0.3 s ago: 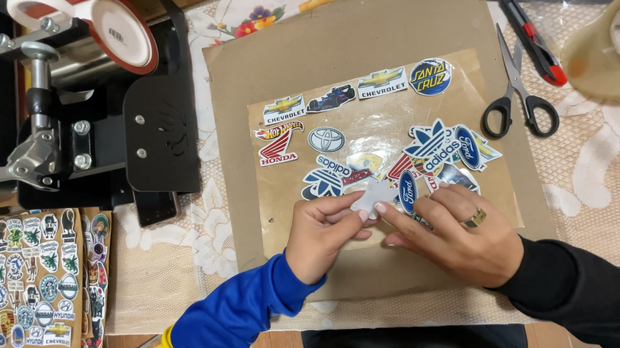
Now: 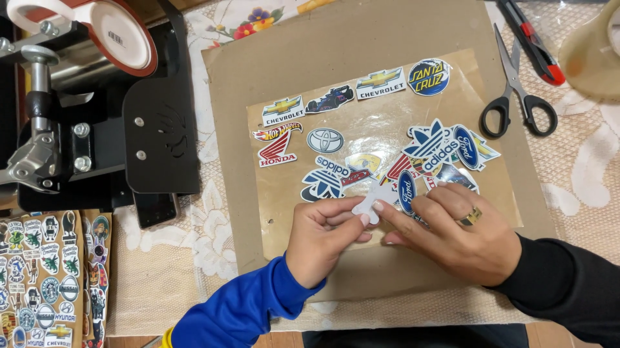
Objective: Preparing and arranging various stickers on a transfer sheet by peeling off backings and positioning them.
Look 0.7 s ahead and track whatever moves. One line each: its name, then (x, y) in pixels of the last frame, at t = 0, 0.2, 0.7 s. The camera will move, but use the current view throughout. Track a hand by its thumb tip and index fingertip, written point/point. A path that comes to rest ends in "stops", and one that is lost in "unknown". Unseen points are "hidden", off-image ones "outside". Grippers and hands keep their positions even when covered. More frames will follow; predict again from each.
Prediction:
die-cut sticker with white backing: (370, 203) (374, 206) (412, 260)
left hand: (369, 219)/(370, 199) (371, 219)/(371, 202) (393, 253)/(401, 215)
right hand: (385, 240)/(380, 203) (386, 245)/(380, 206) (432, 242)/(418, 234)

